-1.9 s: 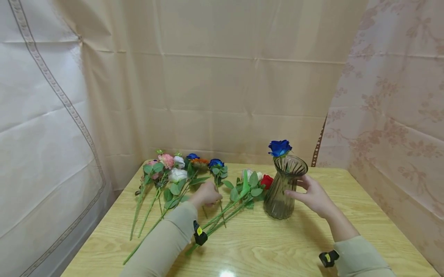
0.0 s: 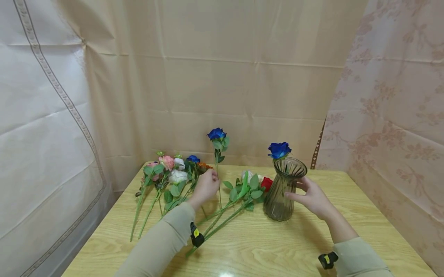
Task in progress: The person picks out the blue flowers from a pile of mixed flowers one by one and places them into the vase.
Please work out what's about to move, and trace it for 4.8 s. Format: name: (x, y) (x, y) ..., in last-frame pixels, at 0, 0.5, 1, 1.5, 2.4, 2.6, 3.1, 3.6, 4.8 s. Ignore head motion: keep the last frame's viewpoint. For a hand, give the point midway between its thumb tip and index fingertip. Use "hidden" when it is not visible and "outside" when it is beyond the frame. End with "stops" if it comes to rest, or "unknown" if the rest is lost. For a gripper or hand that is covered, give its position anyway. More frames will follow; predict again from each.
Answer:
blue rose: (218, 152) (213, 144) (212, 144) (211, 151) (214, 156) (215, 156) (216, 157) (218, 159) (227, 162)
left hand: (219, 177) (216, 171) (215, 174) (213, 183) (216, 188) (217, 189) (217, 190) (219, 192) (229, 196)

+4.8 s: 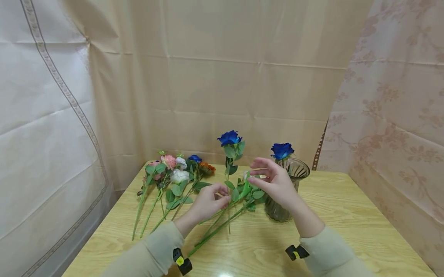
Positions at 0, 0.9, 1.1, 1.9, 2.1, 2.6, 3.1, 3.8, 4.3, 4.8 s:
blue rose: (230, 162) (240, 165) (241, 166) (242, 166) (243, 165) (249, 159) (268, 147) (313, 133) (334, 122) (341, 113)
left hand: (231, 196) (240, 200) (241, 201) (243, 202) (242, 200) (235, 191) (237, 184) (244, 175) (249, 171) (254, 164)
right hand: (252, 170) (241, 174) (241, 174) (241, 175) (242, 173) (247, 168) (267, 156) (306, 138) (328, 127) (336, 115)

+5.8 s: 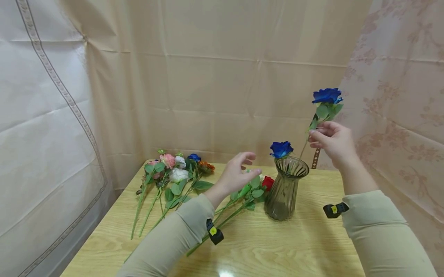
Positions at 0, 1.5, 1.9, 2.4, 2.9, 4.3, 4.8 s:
blue rose: (316, 123) (297, 156) stops
left hand: (260, 163) (259, 186) (258, 186) (257, 179) (254, 183) (240, 195) (233, 192)
right hand: (312, 129) (297, 163) (304, 161) (319, 151) (316, 158) (289, 182) (289, 183)

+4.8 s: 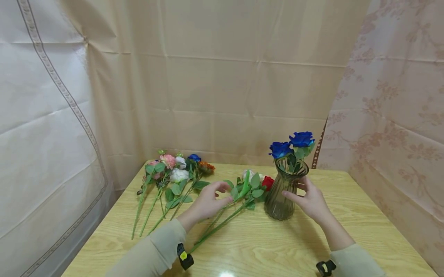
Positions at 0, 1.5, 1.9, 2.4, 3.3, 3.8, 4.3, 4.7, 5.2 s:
orange sunflower: (196, 181) (196, 181) (196, 181) (195, 181) (196, 176) (208, 168) (228, 177) (231, 186) (228, 190)
left hand: (233, 192) (196, 180) (192, 189) (187, 200) (184, 191) (201, 186) (219, 196) (222, 204) (220, 207)

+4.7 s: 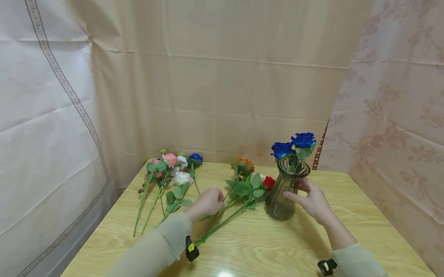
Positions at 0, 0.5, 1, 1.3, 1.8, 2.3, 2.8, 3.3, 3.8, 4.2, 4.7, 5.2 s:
blue rose: (194, 170) (194, 170) (194, 170) (194, 170) (194, 170) (194, 170) (194, 170) (195, 169) (196, 169) (197, 170) (202, 170) (201, 164)
left hand: (223, 204) (221, 206) (217, 185) (212, 174) (203, 174) (203, 187) (203, 191) (201, 191) (200, 190) (198, 189) (197, 189) (200, 186)

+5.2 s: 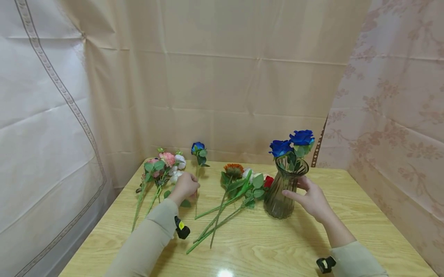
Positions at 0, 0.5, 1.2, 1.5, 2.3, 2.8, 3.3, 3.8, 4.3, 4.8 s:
blue rose: (198, 164) (206, 152) (209, 144) (211, 146) (214, 150) (215, 151) (218, 153) (221, 153) stops
left hand: (198, 185) (204, 176) (208, 174) (210, 177) (213, 184) (215, 185) (217, 186) (218, 188) (220, 189) (225, 190)
right hand: (289, 180) (289, 180) (289, 180) (289, 180) (289, 180) (289, 181) (296, 183) (296, 191) (283, 196) (265, 189)

